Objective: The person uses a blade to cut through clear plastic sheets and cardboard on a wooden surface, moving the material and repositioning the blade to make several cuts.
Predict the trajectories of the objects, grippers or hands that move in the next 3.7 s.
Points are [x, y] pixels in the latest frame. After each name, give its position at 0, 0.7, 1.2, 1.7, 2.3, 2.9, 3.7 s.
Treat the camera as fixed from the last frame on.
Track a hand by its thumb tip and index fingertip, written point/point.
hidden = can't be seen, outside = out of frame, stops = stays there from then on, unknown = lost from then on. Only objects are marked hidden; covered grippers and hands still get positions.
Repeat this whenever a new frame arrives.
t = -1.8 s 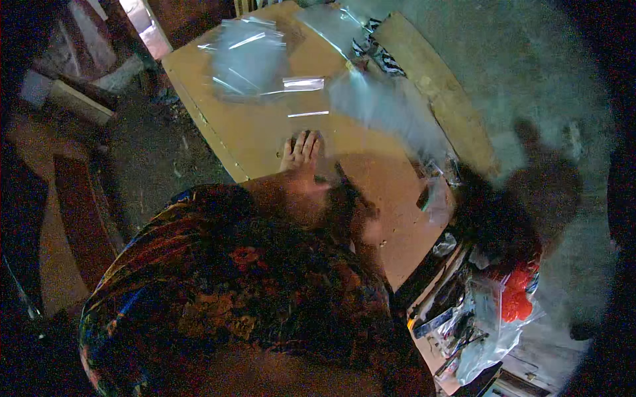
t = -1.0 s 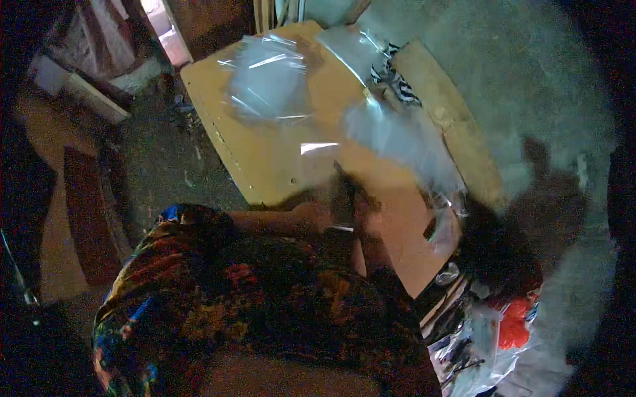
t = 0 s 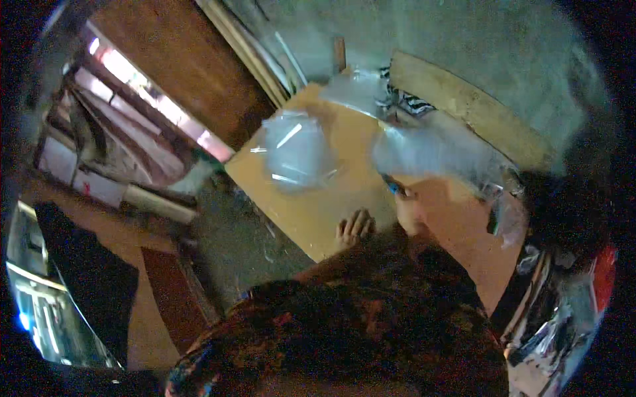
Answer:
knife with blue-banded handle: [395, 188] [414, 209] [417, 213] [412, 208] [418, 228] [407, 239] [406, 240]
clear plastic sheet: [365, 218] [317, 151] hidden hidden hidden hidden hidden
clear plastic sheet: hidden hidden [402, 154] [348, 154] [362, 209] [366, 204] [366, 204]
left hand: [365, 233]/[366, 216] [307, 138]/[302, 122] [387, 152]/[379, 145] [343, 118]/[351, 121] [364, 215]/[362, 204] [375, 215]/[369, 217] [379, 219]/[371, 218]
right hand: [398, 202]/[405, 189] [423, 231]/[425, 216] [425, 233]/[431, 219] [419, 227]/[419, 213] [427, 246]/[427, 235] [420, 257]/[416, 246] [414, 260]/[414, 245]

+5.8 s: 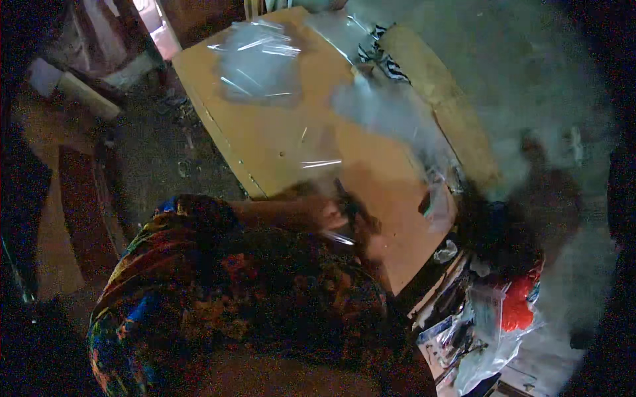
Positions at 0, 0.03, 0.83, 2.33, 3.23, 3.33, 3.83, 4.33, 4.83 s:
knife with blue-banded handle: [351, 203] [351, 206] [344, 139] [355, 176] [359, 172] [362, 177] [342, 189] [344, 193] [349, 190]
clear plastic sheet: hidden hidden hidden [345, 110] [318, 109] [308, 124] [308, 136] [305, 136] [306, 142]
left hand: [336, 224]/[333, 214] [336, 223]/[332, 211] [303, 187]/[307, 165] [355, 86]/[352, 84] [338, 119]/[330, 116] [331, 141]/[325, 138] [318, 151]/[313, 148] [315, 154]/[311, 151] [322, 169]/[321, 169]
right hand: [356, 226]/[359, 214] [356, 227]/[359, 214] [342, 152]/[349, 146] [357, 198]/[360, 186] [359, 194]/[365, 181] [361, 196]/[366, 182] [342, 212]/[348, 197] [347, 211]/[350, 201] [351, 210]/[352, 197]

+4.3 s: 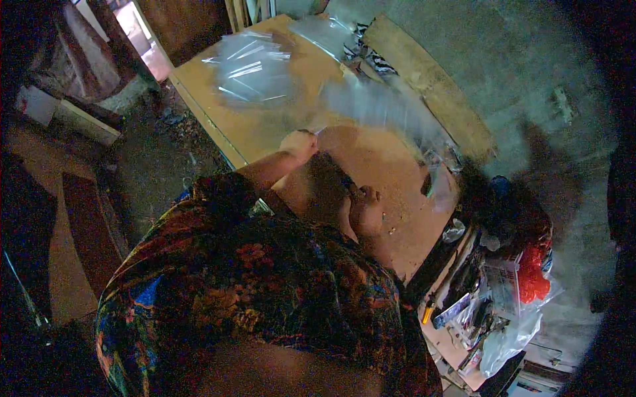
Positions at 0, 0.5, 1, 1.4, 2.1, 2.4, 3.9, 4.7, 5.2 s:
knife with blue-banded handle: [347, 182] [351, 180] [355, 186] [355, 178] [349, 173] [352, 177] [350, 151] [360, 170] [364, 177]
clear plastic sheet: [303, 134] [304, 139] [310, 139] [308, 144] [319, 177] [323, 179] [328, 189] hidden hidden
left hand: [315, 150]/[310, 147] [323, 163]/[321, 164] [330, 179]/[319, 141] [328, 180]/[319, 143] [335, 219]/[334, 217] [335, 207]/[331, 195] [321, 205]/[333, 188] [319, 71]/[310, 60] [327, 86]/[324, 80]
right hand: [351, 199]/[353, 189] [355, 199]/[355, 186] [359, 205]/[358, 192] [359, 197]/[359, 181] [357, 192]/[356, 179] [358, 197]/[357, 184] [355, 168]/[352, 156] [366, 194]/[371, 182] [369, 197]/[372, 184]

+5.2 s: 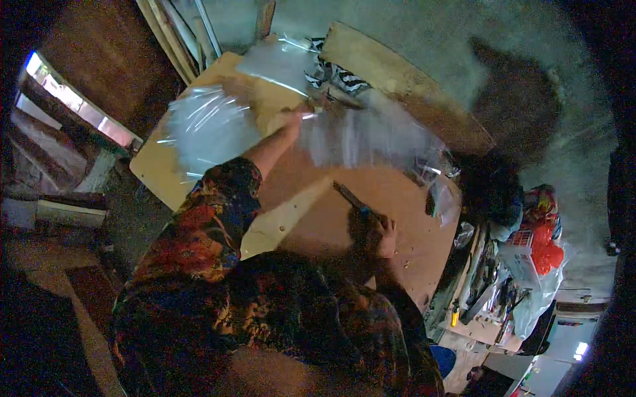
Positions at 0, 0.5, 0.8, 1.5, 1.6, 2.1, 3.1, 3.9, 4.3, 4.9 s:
knife with blue-banded handle: [364, 209] [361, 207] [359, 205] [361, 240] [356, 240] [364, 234] [360, 225] [351, 211] [351, 210] [344, 189]
clear plastic sheet: [314, 136] [282, 99] [297, 142] [291, 177] [284, 177] [300, 191] [308, 208] [326, 224] [327, 230] [281, 200]
left hand: [296, 119]/[291, 112] [289, 52]/[277, 51] [333, 142]/[326, 140] [316, 207]/[319, 203] [312, 202]/[314, 199] [327, 209]/[328, 211] [339, 235]/[318, 198] [361, 264]/[351, 259] [331, 237]/[311, 208] [251, 192]/[249, 183]
right hand: [373, 228]/[374, 215] [371, 226]/[371, 213] [369, 223]/[368, 210] [377, 258]/[372, 247] [373, 257]/[369, 247] [371, 250]/[367, 241] [373, 241]/[369, 231] [362, 225]/[358, 216] [358, 222]/[355, 210] [361, 203]/[359, 194]

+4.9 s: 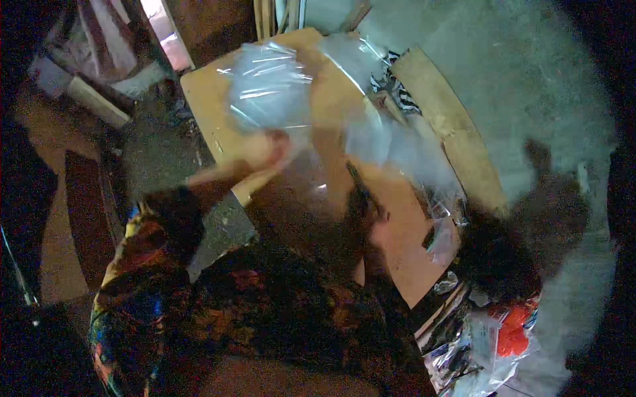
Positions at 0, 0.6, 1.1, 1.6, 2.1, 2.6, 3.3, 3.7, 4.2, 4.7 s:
knife with blue-banded handle: [364, 193] [370, 212] [371, 213] [371, 208] [355, 227] [356, 237] [360, 236] [357, 240] [358, 231] [360, 245]
clear plastic sheet: hidden [358, 137] [354, 92] [340, 105] [321, 141] [320, 165] [321, 175] [318, 184] [319, 178] [325, 188]
left hand: [284, 149]/[286, 141] [338, 111]/[337, 99] [355, 60]/[349, 54] [367, 118]/[362, 113] [328, 167]/[322, 166] [331, 187]/[325, 186] [348, 215]/[348, 211] [334, 225]/[331, 218] [326, 225]/[331, 193] [334, 231]/[335, 199]
right hand: [372, 213]/[375, 204] [372, 236]/[377, 223] [371, 231]/[376, 224] [372, 229]/[377, 220] [360, 250]/[362, 240] [357, 255]/[359, 242] [359, 255]/[363, 242] [353, 267]/[359, 250] [353, 246]/[357, 232] [358, 267]/[361, 252]

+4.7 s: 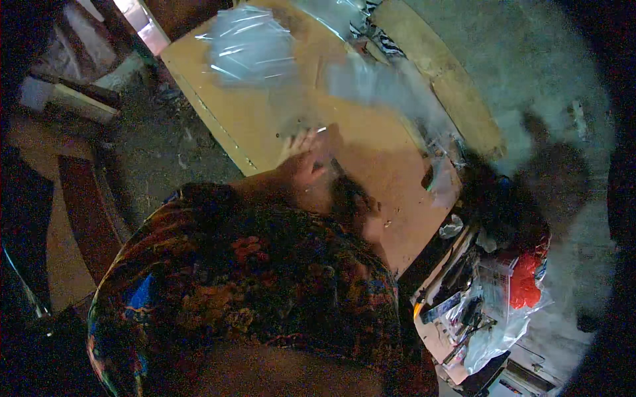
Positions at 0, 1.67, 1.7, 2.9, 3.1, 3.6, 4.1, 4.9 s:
knife with blue-banded handle: [353, 187] [335, 122] [336, 124] [355, 138] [358, 149] [359, 155] [355, 150] [352, 171]
clear plastic sheet: [308, 132] [306, 138] [307, 140] [293, 124] [259, 54] hidden hidden hidden
clear plastic sheet: hidden hidden hidden hidden hidden [336, 84] [312, 55] [312, 116]
left hand: [324, 174]/[320, 142] [326, 168]/[326, 145] [327, 172]/[328, 149] [271, 110]/[274, 97] [250, 32]/[250, 25] [313, 74]/[316, 65] [332, 40]/[329, 29] [315, 162]/[318, 144]
right hand: [355, 211]/[356, 194] [341, 140]/[342, 130] [342, 141]/[342, 131] [356, 156]/[358, 145] [363, 170]/[367, 158] [363, 177]/[365, 167] [362, 172]/[364, 161] [357, 193]/[359, 179]

